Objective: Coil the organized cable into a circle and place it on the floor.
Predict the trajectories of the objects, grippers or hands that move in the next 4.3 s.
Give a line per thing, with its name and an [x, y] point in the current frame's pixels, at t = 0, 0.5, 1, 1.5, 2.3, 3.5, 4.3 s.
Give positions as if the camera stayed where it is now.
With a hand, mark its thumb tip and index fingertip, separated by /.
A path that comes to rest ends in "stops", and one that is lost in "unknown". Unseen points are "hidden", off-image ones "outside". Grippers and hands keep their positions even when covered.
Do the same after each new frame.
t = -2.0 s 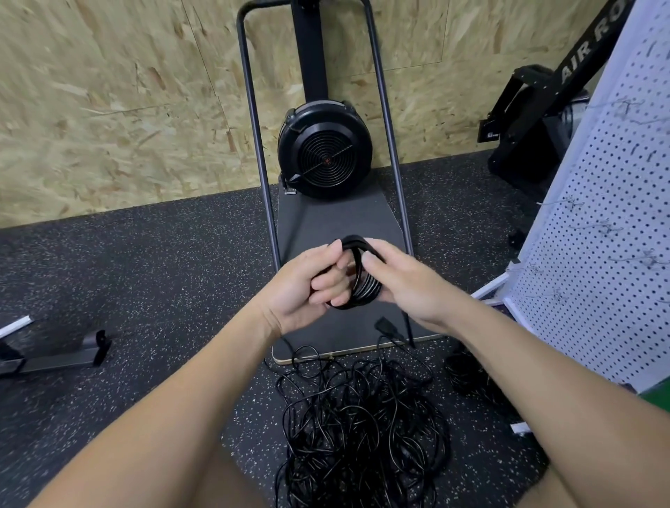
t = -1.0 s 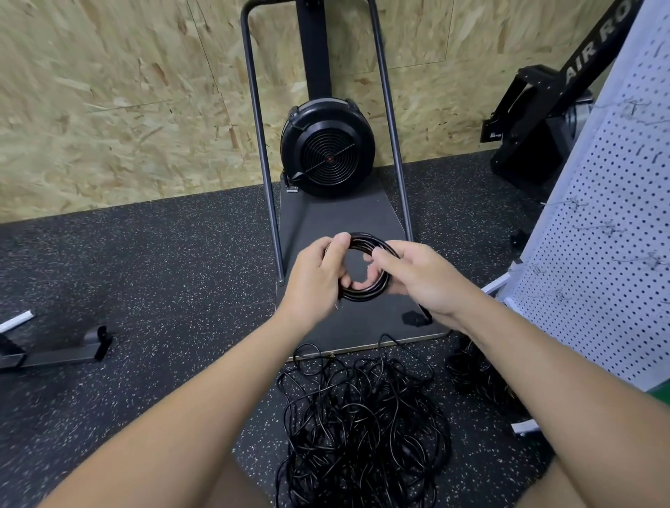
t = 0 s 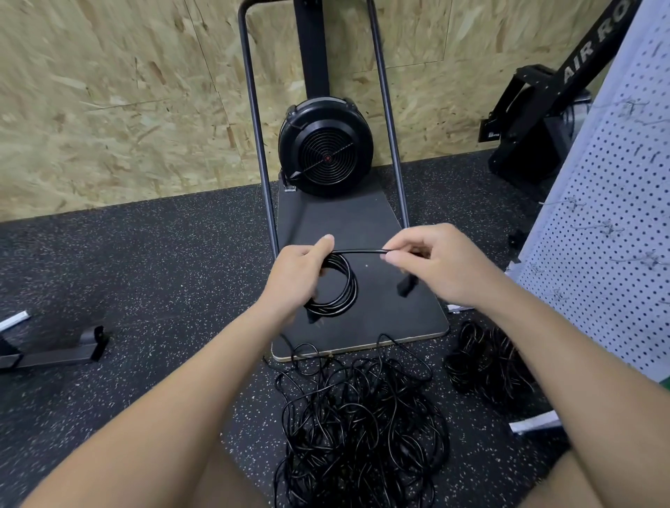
coiled black power cable: [332, 284] [351, 287] [356, 280] [362, 278] [313, 263] [349, 275] [356, 274]
left hand: [332, 236]/[316, 267] [347, 236]/[334, 271] [344, 225]/[363, 240] [351, 236]/[356, 263] [294, 222]/[293, 252] [345, 235]/[341, 258] [357, 242]/[346, 267]
right hand: [389, 257]/[387, 264] [412, 237]/[403, 257] [389, 250]/[377, 258] [348, 246]/[354, 267] [376, 282]/[354, 288] [398, 237]/[390, 251] [397, 234]/[391, 241]

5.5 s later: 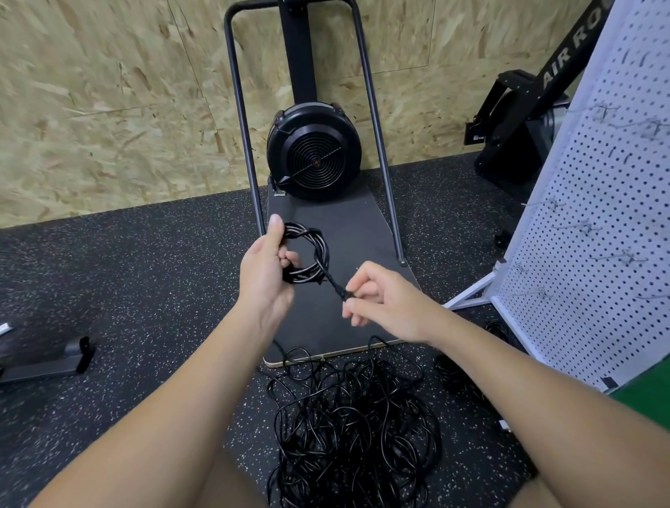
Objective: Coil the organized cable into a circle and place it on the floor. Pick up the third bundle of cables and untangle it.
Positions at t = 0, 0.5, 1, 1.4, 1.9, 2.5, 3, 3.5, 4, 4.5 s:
coiled black power cable: [303, 253] [357, 272] [374, 262] [387, 273] [457, 289] [480, 412] [478, 412] stops
left hand: [280, 220]/[282, 240] [348, 242]/[350, 246] [357, 252]/[360, 259] [369, 263]/[372, 267] [443, 278]/[448, 284] [467, 403]/[463, 399] [461, 398]/[456, 398] [400, 370]/[400, 375] [369, 384]/[376, 378] [376, 370]/[372, 374]
right hand: [352, 305]/[356, 295] [356, 282]/[360, 268] [383, 261]/[384, 258] [381, 268]/[391, 242] [466, 290]/[465, 276] [490, 411]/[496, 406] [494, 408]/[504, 410] [424, 367]/[426, 369] [389, 385]/[385, 371] [381, 375]/[372, 361]

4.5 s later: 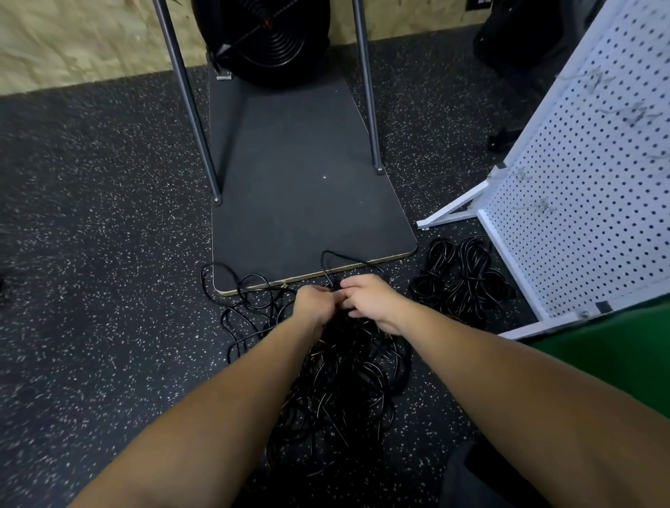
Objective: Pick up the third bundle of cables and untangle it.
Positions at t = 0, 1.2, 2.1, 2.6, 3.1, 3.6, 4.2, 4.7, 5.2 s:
long loose black power cable: [339, 297] [289, 173] [270, 78] [226, 37] [217, 68] [256, 5] outside [161, 47] outside
left hand: [344, 299]/[340, 304] [302, 230]/[308, 195] outside outside/[280, 0] outside outside outside/[270, 88] unknown
right hand: [349, 306]/[340, 290] [307, 54]/[285, 108] [298, 215]/[289, 239] outside outside [287, 145]/[243, 181] unknown

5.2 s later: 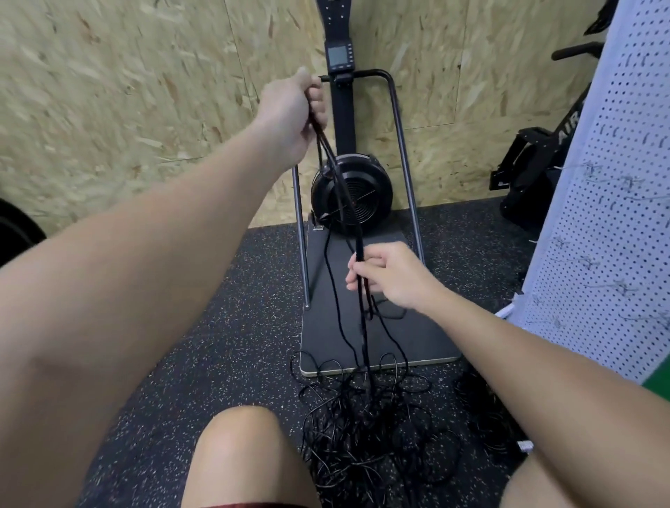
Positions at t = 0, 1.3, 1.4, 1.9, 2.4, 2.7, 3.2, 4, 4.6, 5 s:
long loose black power cable: [354, 220] [342, 245] [339, 246] [338, 249] [324, 221] [335, 226] [324, 253] [363, 254] [364, 280] [354, 301]
left hand: [301, 83]/[315, 93] [347, 214]/[350, 228] [356, 225]/[346, 235] [346, 200]/[339, 209] [309, 125]/[306, 129] [303, 163]/[297, 172] [284, 198]/[286, 225] [360, 210]/[365, 214] [373, 301]/[376, 305] [355, 275]/[360, 284]
right hand: [359, 267]/[354, 272] [358, 209]/[352, 214] [355, 207]/[348, 207] [365, 223]/[379, 205] [335, 316]/[333, 316] [358, 273]/[352, 279] [363, 199]/[359, 205] [358, 292]/[355, 289] [367, 230]/[358, 238] [353, 297]/[357, 273]

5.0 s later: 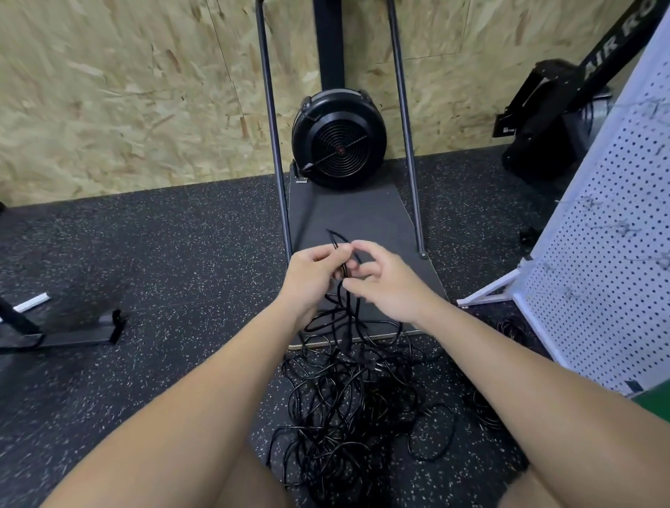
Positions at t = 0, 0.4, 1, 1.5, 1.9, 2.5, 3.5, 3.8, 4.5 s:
long loose black power cable: [345, 283] [349, 290] [322, 296] [346, 285] [358, 244] [347, 276] [359, 241] [377, 283] [366, 259]
left hand: [347, 249]/[353, 260] [296, 256]/[303, 247] [302, 264]/[310, 271] [335, 266]/[338, 267] [315, 284]/[309, 302] [288, 245]/[301, 252] [334, 241]/[343, 247] [368, 247]/[378, 268] [341, 232]/[336, 264]
right hand: [344, 280]/[349, 246] [380, 251]/[374, 260] [367, 270]/[363, 257] [355, 247]/[352, 260] [438, 201]/[428, 209] [373, 301]/[388, 307] [365, 285]/[356, 293] [366, 261]/[351, 267] [382, 233]/[378, 251]

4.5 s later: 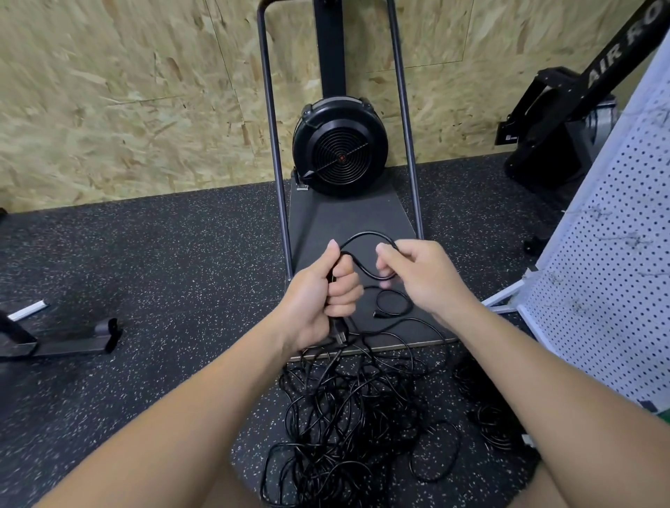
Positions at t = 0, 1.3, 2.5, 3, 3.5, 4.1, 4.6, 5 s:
long loose black power cable: [364, 272] [291, 289] [293, 260] [284, 286] [349, 279] [357, 262] [399, 291] [411, 287]
left hand: [338, 244]/[332, 277] [262, 247]/[268, 257] [255, 198]/[267, 214] [278, 230]/[279, 242] [365, 275]/[362, 291] [348, 271]/[352, 307] [412, 327]/[386, 343] [423, 319]/[418, 331]
right hand: [381, 245]/[377, 263] [385, 340]/[387, 337] [345, 362]/[340, 370] [354, 360]/[366, 374] [361, 262]/[366, 278] [402, 227]/[390, 232] [415, 196]/[414, 216] [438, 183]/[432, 212]

